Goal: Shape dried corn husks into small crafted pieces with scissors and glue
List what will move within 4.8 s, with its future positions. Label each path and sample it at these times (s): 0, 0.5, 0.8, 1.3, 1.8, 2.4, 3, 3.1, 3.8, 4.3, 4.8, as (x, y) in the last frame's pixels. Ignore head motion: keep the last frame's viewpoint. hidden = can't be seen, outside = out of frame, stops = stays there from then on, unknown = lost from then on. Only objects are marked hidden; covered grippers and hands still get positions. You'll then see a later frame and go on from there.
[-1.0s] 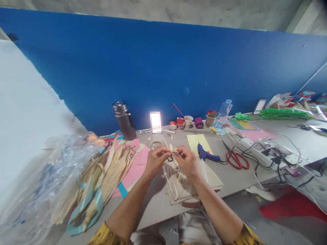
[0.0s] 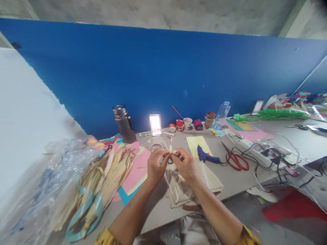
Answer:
small corn husk craft piece: (171, 151) (168, 151) (168, 151) (167, 148) (169, 150) (169, 151) (167, 149) (167, 149) (165, 148) (167, 149) (168, 150)

